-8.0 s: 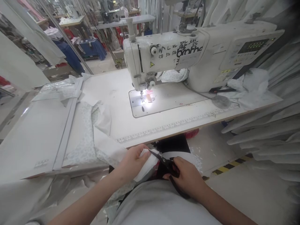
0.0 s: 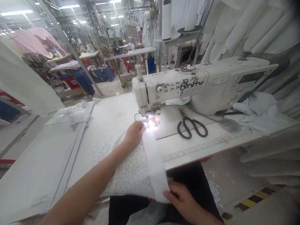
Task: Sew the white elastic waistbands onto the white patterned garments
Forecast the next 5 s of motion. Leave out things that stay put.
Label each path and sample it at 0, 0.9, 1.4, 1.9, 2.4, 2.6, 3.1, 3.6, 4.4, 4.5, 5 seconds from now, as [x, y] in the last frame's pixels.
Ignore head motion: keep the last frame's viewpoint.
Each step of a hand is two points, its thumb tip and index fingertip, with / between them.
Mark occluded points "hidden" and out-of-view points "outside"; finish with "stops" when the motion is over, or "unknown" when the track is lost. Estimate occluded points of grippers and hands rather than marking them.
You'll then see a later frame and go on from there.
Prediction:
white patterned garment piece: [127, 162] [121, 164] [121, 162] [122, 158] [120, 155] [121, 154] [122, 150] [122, 150] [119, 148] [118, 148] [120, 143]
white elastic waistband: [156, 166] [153, 160] [155, 163] [155, 158] [155, 159] [154, 155] [153, 153] [153, 151] [154, 162] [154, 161] [151, 147]
left hand: [145, 128]/[144, 130] [144, 127]/[143, 129] [149, 137]/[150, 129] [148, 132]/[150, 125] [151, 144]/[152, 135] [148, 133]/[149, 125] [137, 141]/[134, 131] [132, 137]/[131, 128] [151, 163]/[153, 150] [150, 162]/[152, 149] [145, 136]/[146, 127]

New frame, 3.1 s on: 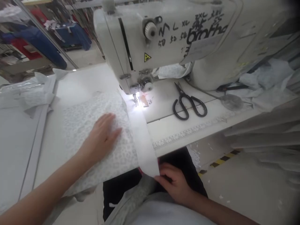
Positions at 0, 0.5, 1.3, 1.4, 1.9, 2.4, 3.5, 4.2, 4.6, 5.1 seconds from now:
white patterned garment piece: [101, 141] [102, 141] [95, 141] [93, 142] [96, 134] [95, 124] [99, 132] [98, 131] [94, 126] [93, 120]
white elastic waistband: [142, 137] [143, 137] [142, 150] [142, 149] [137, 132] [136, 130] [140, 131] [141, 132] [137, 129] [132, 111]
left hand: [120, 128]/[116, 115] [115, 123]/[112, 111] [140, 153]/[142, 138] [138, 152]/[141, 136] [132, 121]/[133, 109] [133, 127]/[133, 111] [148, 173]/[156, 169] [151, 171]/[154, 172] [139, 146]/[139, 133] [131, 117]/[131, 107]
right hand: [157, 177]/[157, 182] [160, 179]/[163, 186] [159, 190]/[153, 192] [158, 187]/[151, 192] [145, 137]/[143, 144] [154, 143]/[143, 141] [160, 170]/[156, 171] [158, 167]/[156, 171] [155, 160]/[152, 166] [141, 121]/[142, 127]

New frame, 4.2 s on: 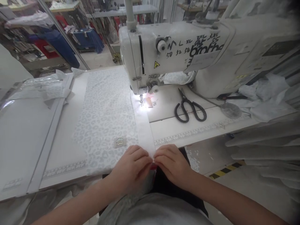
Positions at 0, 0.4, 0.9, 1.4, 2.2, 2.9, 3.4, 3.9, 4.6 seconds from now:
white patterned garment piece: [109, 122] [105, 118] [105, 113] [103, 103] [104, 97] [103, 99] [90, 113] [45, 133] [78, 104]
white elastic waistband: [144, 128] [141, 125] [138, 109] [133, 97] [131, 92] [130, 90] [120, 97] [58, 157] [69, 121]
left hand: [150, 163]/[153, 164] [142, 140]/[142, 130] [137, 115]/[138, 106] [137, 118]/[144, 114] [134, 111]/[142, 106] [134, 108]/[139, 103] [116, 105]/[118, 110] [85, 122]/[85, 118] [132, 103]/[131, 100]
right hand: [158, 159]/[155, 163] [156, 153]/[152, 158] [146, 119]/[146, 124] [145, 113]/[142, 114] [146, 112]/[142, 108] [149, 110]/[147, 108] [143, 119]/[136, 120] [101, 171]/[100, 140] [145, 122]/[142, 110]

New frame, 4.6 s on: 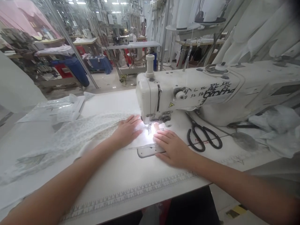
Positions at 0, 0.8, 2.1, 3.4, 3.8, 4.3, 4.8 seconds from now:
black scissors: [201, 133] [201, 133] [211, 144] [178, 167] [154, 168] [177, 170] [174, 181]
white patterned garment piece: [89, 134] [93, 131] [68, 140] [36, 185] [47, 176] [44, 180] [46, 177]
white elastic waistband: [77, 155] [87, 149] hidden outside [21, 217] [19, 220] [21, 217]
left hand: [141, 130]/[141, 126] [146, 139]/[151, 133] [148, 127]/[151, 122] [143, 175]/[146, 173] [142, 170]/[142, 170] [143, 176]/[143, 176] [141, 181]/[140, 179]
right hand: [157, 155]/[153, 140] [156, 154]/[152, 136] [212, 151]/[215, 150] [168, 183]/[178, 181] [149, 179]/[151, 177] [173, 197]/[183, 178] [172, 197]/[189, 195]

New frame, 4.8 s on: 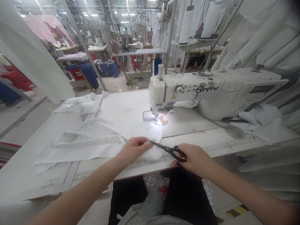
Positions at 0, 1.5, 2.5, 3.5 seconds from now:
black scissors: [174, 153] [203, 122] [203, 122] hidden
white patterned garment piece: [96, 134] [92, 149] [118, 198] outside
white elastic waistband: [87, 152] [78, 173] [109, 217] hidden
left hand: [151, 145]/[150, 147] [157, 152]/[159, 148] [174, 208]/[171, 201] [125, 200]/[130, 198]
right hand: [173, 160]/[185, 158] [165, 151]/[163, 148] [164, 171]/[167, 182] [129, 216]/[131, 207]

